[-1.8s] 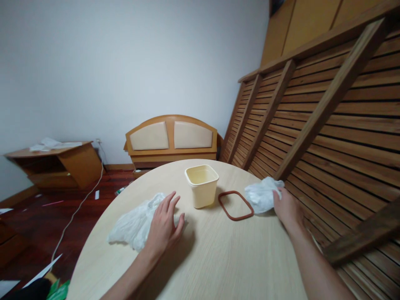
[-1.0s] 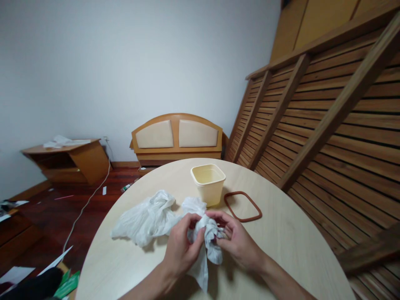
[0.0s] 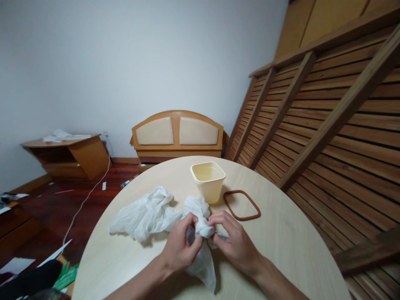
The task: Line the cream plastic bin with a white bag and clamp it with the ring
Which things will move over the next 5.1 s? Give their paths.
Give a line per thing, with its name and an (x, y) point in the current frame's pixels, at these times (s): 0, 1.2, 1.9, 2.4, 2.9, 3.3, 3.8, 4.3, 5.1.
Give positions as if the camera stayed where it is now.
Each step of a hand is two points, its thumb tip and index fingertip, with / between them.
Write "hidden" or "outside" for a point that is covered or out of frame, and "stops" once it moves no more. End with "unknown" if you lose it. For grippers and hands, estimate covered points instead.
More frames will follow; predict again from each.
white plastic bag: (202, 233) (204, 237) (204, 236) (208, 239) (203, 241) (219, 241) (224, 231) (210, 210) (215, 198)
left hand: (203, 233)/(199, 233) (208, 235)/(213, 221) (199, 239)/(198, 218) (199, 227)/(203, 231) (198, 224)/(197, 234) (220, 255)/(216, 206) (227, 194)/(218, 179) (196, 172)/(190, 163) (218, 194)/(215, 188)
right hand: (216, 231)/(207, 227) (216, 228)/(217, 232) (222, 212)/(219, 206) (227, 226)/(225, 204) (240, 205)/(241, 201) (240, 210)/(236, 193) (253, 165)/(231, 156) (208, 222)/(209, 222) (226, 178)/(210, 174)

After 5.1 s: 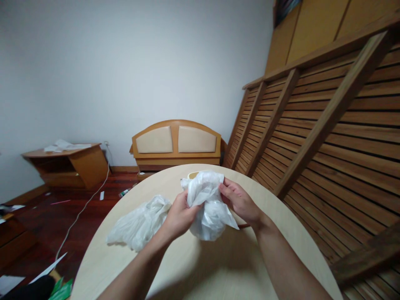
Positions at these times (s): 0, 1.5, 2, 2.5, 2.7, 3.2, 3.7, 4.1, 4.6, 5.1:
cream plastic bin: (193, 176) (200, 233) (200, 237) stops
white plastic bag: (208, 204) (187, 184) (196, 195) (200, 202) (200, 205) (200, 204) (197, 187) (215, 203) (226, 278) (210, 279)
left hand: (211, 201)/(209, 195) (169, 170)/(172, 166) (198, 193)/(194, 180) unknown
right hand: (216, 185)/(203, 182) (206, 214)/(209, 203) (212, 202)/(212, 206) (211, 215)/(205, 201) (206, 217)/(202, 203) (205, 195)/(203, 185) (210, 200)/(207, 178) (246, 182)/(226, 173) (261, 278)/(243, 252) outside/(234, 283)

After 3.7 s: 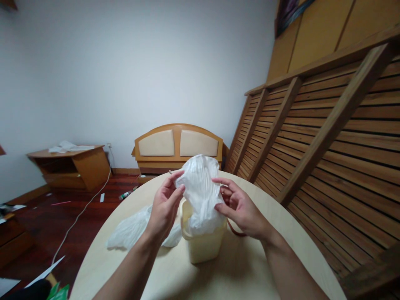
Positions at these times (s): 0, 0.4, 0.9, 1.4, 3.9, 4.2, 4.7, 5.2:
white plastic bag: (202, 193) (220, 209) (230, 283) (214, 281) hidden (214, 273) (211, 277) (211, 277)
brown square ring: (238, 228) (238, 228) (238, 228) (238, 228) (240, 220) (247, 208) (218, 208) (209, 215)
left hand: (186, 184)/(183, 173) (206, 223)/(203, 198) (201, 254)/(198, 252) (205, 285)/(202, 238) unknown
right hand: (214, 206)/(211, 184) (252, 190)/(230, 179) (269, 292)/(249, 263) outside/(240, 297) (248, 217)/(246, 211) (262, 209)/(259, 207) (235, 196)/(231, 191) (223, 209)/(217, 203)

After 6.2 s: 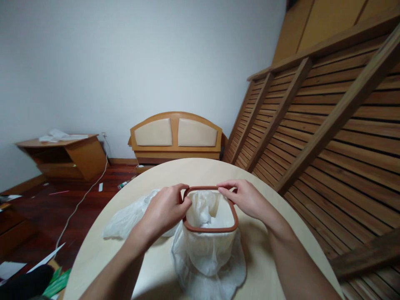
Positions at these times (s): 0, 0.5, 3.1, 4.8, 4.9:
brown square ring: (210, 209) (211, 212) (162, 159) stops
white plastic bag: hidden hidden (129, 230) (131, 217) (145, 222)
right hand: (218, 188)/(214, 188) (216, 192)/(212, 192) (117, 220)/(133, 189) (140, 238)/(133, 213) (149, 236)/(141, 212)

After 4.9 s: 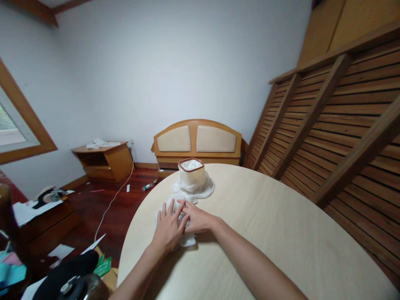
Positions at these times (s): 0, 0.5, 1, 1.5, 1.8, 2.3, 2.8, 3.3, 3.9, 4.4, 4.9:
cream plastic bin: (192, 175) (192, 175) (192, 175) (192, 175) (192, 175) (192, 175) (192, 175) (192, 175) (193, 174) (206, 179) (234, 192)
white plastic bag: (197, 188) (197, 188) (197, 188) (197, 188) (197, 188) (197, 188) (197, 188) (197, 188) (202, 184) (211, 191) (237, 210)
brown square ring: (191, 165) (191, 165) (191, 165) (191, 165) (191, 165) (191, 165) (191, 165) (191, 165) (190, 164) (203, 168) (232, 178)
white plastic bag: (177, 221) (164, 212) (163, 220) stops
left hand: (186, 216)/(184, 202) (162, 218)/(165, 210) (210, 239)/(218, 223) (230, 210)/(231, 204) (232, 210)/(232, 201) (232, 210)/(231, 201) (232, 211)/(231, 201) (220, 191)/(219, 182) (194, 176)/(191, 166) (206, 177)/(207, 175) (229, 187)/(233, 186)
right hand: (181, 235)/(173, 211) (192, 196)/(194, 188) (224, 212)/(223, 203) (241, 207)/(240, 200) (237, 211)/(236, 199) unknown

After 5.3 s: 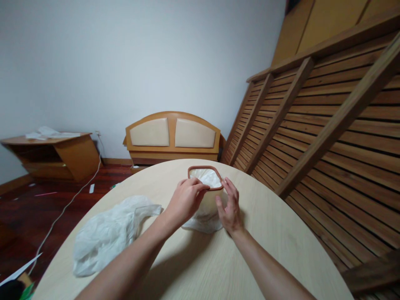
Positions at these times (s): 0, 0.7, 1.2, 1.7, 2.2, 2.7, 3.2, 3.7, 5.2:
cream plastic bin: (206, 198) (210, 199) (207, 198) (207, 198) (208, 199) (207, 204) (206, 210) (211, 232) (205, 226)
white plastic bag: (204, 219) (207, 221) (205, 219) (205, 219) (205, 221) (205, 226) (203, 234) (208, 256) (203, 254)
brown square ring: (206, 178) (209, 180) (207, 178) (208, 178) (208, 179) (210, 184) (207, 190) (216, 210) (207, 200)
left hand: (206, 190)/(211, 189) (205, 193)/(210, 191) (203, 191)/(202, 181) (204, 191)/(204, 189) (205, 191)/(202, 190) (200, 190)/(201, 177) (192, 180)/(191, 172) (196, 189)/(198, 189) (187, 189)/(186, 192)
right hand: (218, 197)/(222, 181) (221, 195)/(224, 182) (221, 195)/(224, 180) (220, 194)/(225, 178) (222, 195)/(226, 180) (221, 199)/(225, 182) (234, 198)/(221, 189) (215, 188)/(211, 187) (198, 219)/(209, 181)

